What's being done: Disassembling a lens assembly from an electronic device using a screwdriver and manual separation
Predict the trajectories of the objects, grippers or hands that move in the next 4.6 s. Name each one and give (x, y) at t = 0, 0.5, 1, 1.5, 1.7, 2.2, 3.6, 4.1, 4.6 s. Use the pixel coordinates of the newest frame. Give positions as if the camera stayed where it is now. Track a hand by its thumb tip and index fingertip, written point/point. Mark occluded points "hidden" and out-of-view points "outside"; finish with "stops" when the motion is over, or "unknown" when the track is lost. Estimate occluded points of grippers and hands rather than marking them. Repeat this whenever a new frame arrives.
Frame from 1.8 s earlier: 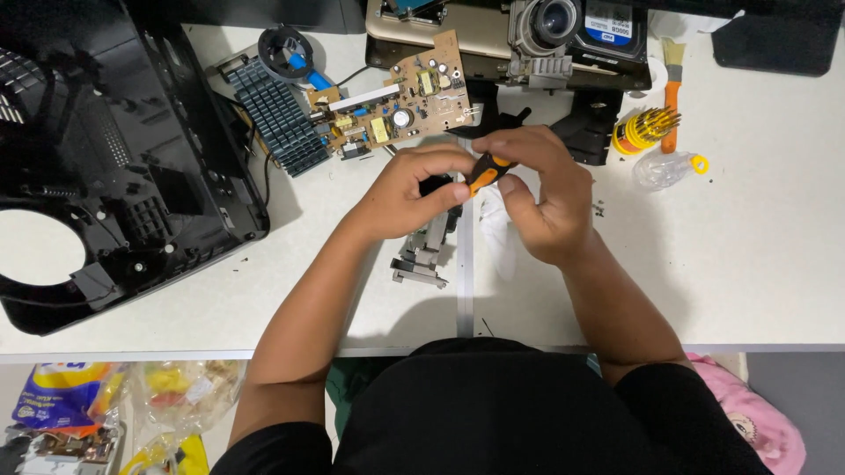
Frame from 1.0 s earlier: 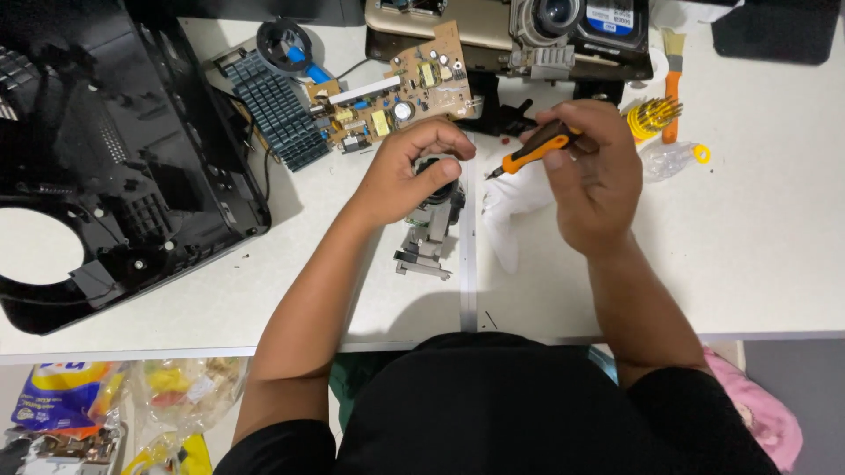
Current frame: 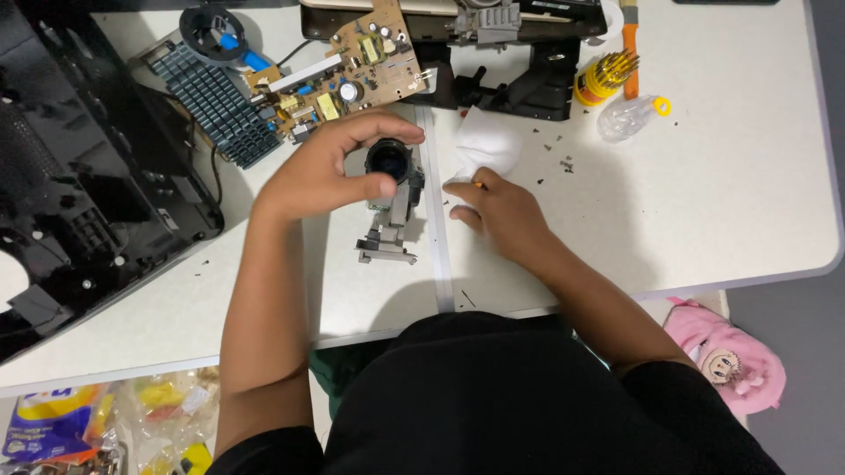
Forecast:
orange and black screwdriver: (478, 185) (480, 185) (493, 158) (519, 100) (524, 52) (498, 65) (416, 155) stops
black lens barrel: (388, 160) (387, 162) (361, 138) (351, 41) (379, 16) (409, 28) (403, 29) (454, 90) (449, 83)
white tissue: (485, 148) (485, 148) (485, 148) (485, 148) (485, 148) (485, 148) (468, 82) (502, 151) (475, 122)
left hand: (401, 189)/(416, 135) (392, 194)/(403, 132) (374, 170)/(365, 102) (311, 26)/(356, 4) outside (365, 3)/(413, 5) (397, 45)/outside (442, 100)/(469, 41) (427, 77)/(467, 60)
right hand: (454, 213)/(449, 191) (456, 203)/(452, 206) (545, 161)/(545, 145) (530, 56)/(502, 53) (490, 52)/outside (443, 60)/(450, 39) (509, 79)/(513, 59) (517, 86)/(520, 93) (469, 116)/(474, 94)

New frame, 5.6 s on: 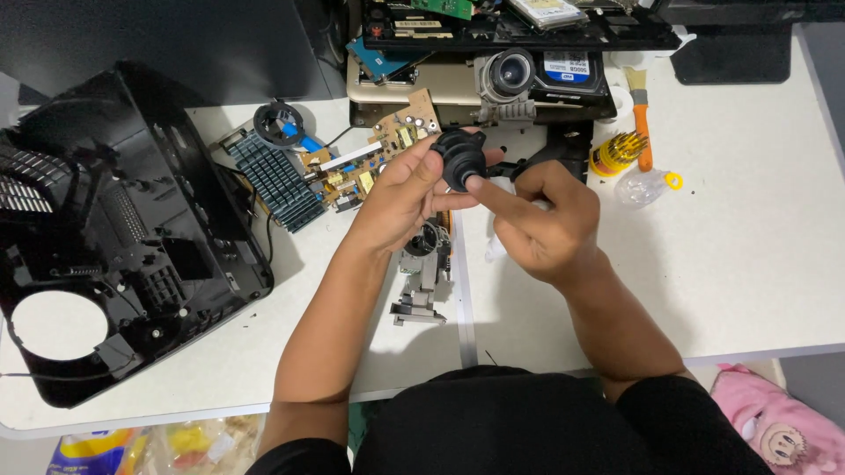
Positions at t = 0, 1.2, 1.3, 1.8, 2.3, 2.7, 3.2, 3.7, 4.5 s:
black lens barrel: (461, 158) (455, 160) (455, 162) (454, 163) (469, 173) (480, 187) (482, 182) (490, 194) (484, 193)
white tissue: (499, 237) (500, 243) (500, 243) (497, 245) (520, 223) (497, 233) (470, 245) (479, 257) (498, 278)
left hand: (436, 150)/(476, 133) (429, 151)/(472, 131) (430, 155)/(474, 130) (426, 160)/(470, 128) (470, 206)/(470, 124) (490, 224)/(473, 140) (495, 224)/(468, 136) (484, 228)/(481, 174) (456, 212)/(446, 157)
right hand: (515, 185)/(473, 181) (511, 191)/(471, 191) (511, 194)/(471, 196) (515, 195)/(469, 201) (529, 184)/(553, 182) (530, 204)/(505, 166) (496, 217)/(508, 165) (502, 218)/(513, 166) (525, 205)/(495, 155)

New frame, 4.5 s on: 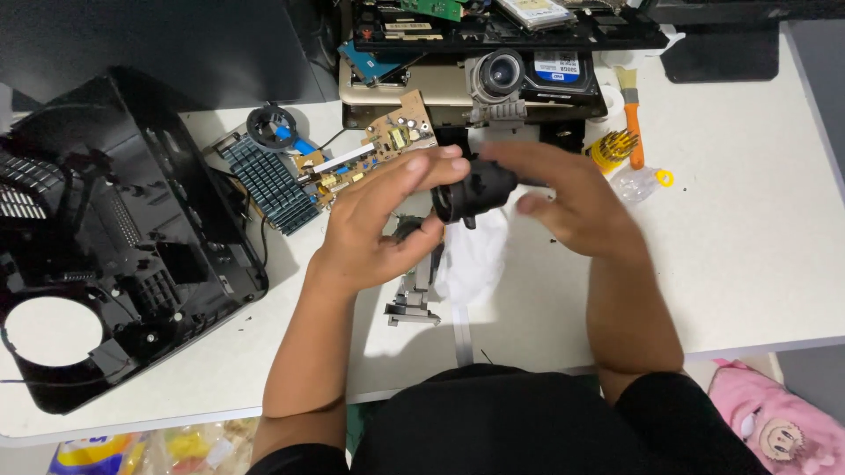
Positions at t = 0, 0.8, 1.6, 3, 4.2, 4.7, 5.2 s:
black lens barrel: (474, 190) (488, 202) (498, 216) (488, 206) (496, 214) (487, 213) (478, 214)
left hand: (446, 209)/(433, 154) (476, 233)/(472, 163) (482, 248)/(480, 196) (478, 239)/(470, 181) (478, 255)/(468, 184) (468, 229)/(457, 182) (446, 195)/(448, 179)
right hand: (515, 201)/(485, 153) (491, 229)/(488, 167) (517, 247)/(507, 179) (490, 238)/(501, 177) (493, 241)/(512, 183) (496, 226)/(497, 197) (479, 237)/(484, 191)

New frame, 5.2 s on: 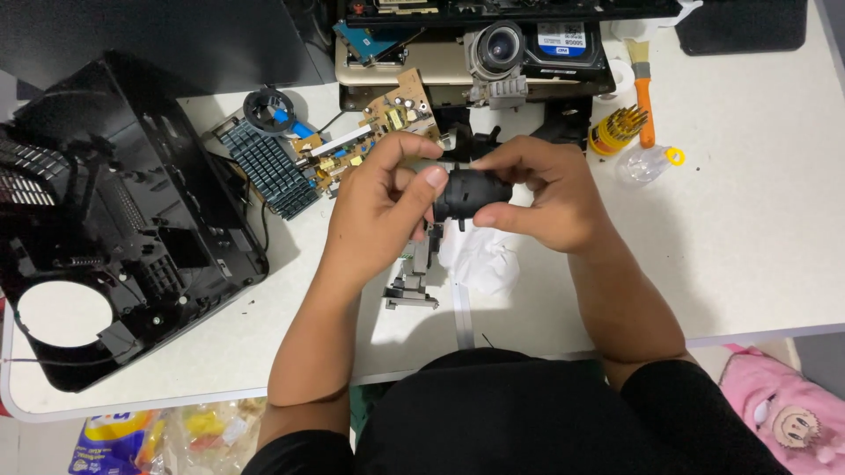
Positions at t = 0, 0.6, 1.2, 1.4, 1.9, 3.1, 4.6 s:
orange and black screwdriver: hidden hidden (434, 219) hidden hidden (648, 213) (597, 207)
black lens barrel: (470, 193) (484, 191) (413, 182) (441, 195) (455, 207) (477, 151) (470, 162)
white tissue: (481, 259) (481, 259) (470, 245) (472, 253) (499, 267) stops
left hand: (435, 172)/(439, 156) (469, 229)/(459, 160) (395, 206)/(377, 152) (426, 220)/(413, 169) (434, 231)/(428, 182) (465, 185)/(449, 132) (467, 196)/(446, 152)
right hand: (471, 217)/(477, 169) (493, 202)/(494, 171) (479, 280)/(467, 244) (482, 282)/(472, 249) (461, 204)/(463, 210) (692, 249)/(689, 196) (620, 246)/(628, 184)

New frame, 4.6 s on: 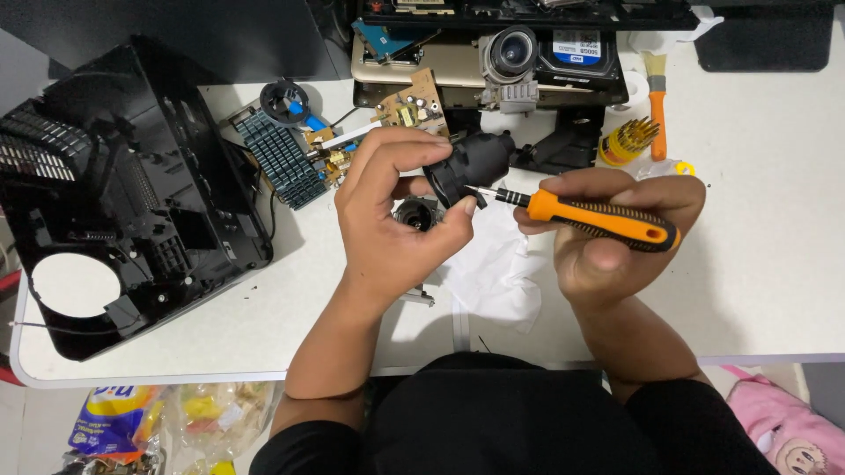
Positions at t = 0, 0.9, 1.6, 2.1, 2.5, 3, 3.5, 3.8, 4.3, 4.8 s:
orange and black screwdriver: (591, 218) (575, 211) (559, 223) (590, 229) (550, 149) (560, 143) (577, 141) (567, 141) (681, 151) (577, 225)
black lens barrel: (469, 165) (459, 144) (459, 153) (462, 169) (508, 189) (504, 184) (524, 193) (519, 199) (498, 249) hidden
left hand: (464, 199)/(445, 154) (466, 178)/(438, 135) (457, 178)/(441, 144) (461, 197)/(445, 158) (494, 219)/(488, 167) (484, 211)/(484, 157) (504, 225)/(503, 172) (500, 228)/(500, 179) (488, 257)/(500, 227) (566, 227)/(579, 214)
right hand: (607, 256)/(623, 197) (573, 200)/(591, 199) (546, 226)/(572, 228) (580, 258)/(601, 236) (511, 212)/(554, 158) (505, 213)/(565, 154) (534, 212)/(585, 150) (532, 208)/(573, 148) (683, 173)/(715, 128) (569, 237)/(570, 218)

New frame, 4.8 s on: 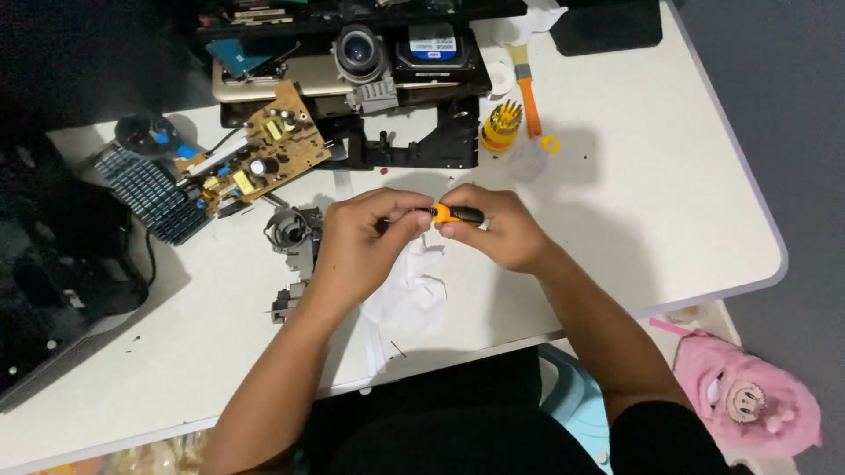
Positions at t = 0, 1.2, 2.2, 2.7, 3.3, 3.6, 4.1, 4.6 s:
orange and black screwdriver: (452, 214) (475, 102) (447, 183) (403, 195) (420, 187) (417, 188) (414, 187) (419, 197)
yellow screwdriver bit holder: (500, 128) (447, 136) (343, 190) (327, 181) (369, 208) (352, 211) (347, 204) (352, 212)
left hand: (421, 215)/(431, 200) (287, 219)/(283, 214) (346, 233)/(338, 230) (329, 229)/(327, 229) (298, 225)/(277, 193) (309, 239)/(315, 230) (307, 229)/(319, 221) (299, 208)/(308, 198)
right hand: (439, 226)/(435, 207) (453, 157)/(471, 110) (407, 198)/(412, 179) (352, 235)/(356, 142) (379, 240)/(369, 169) (377, 233)/(366, 170) (378, 242)/(365, 169) (393, 252)/(376, 172)

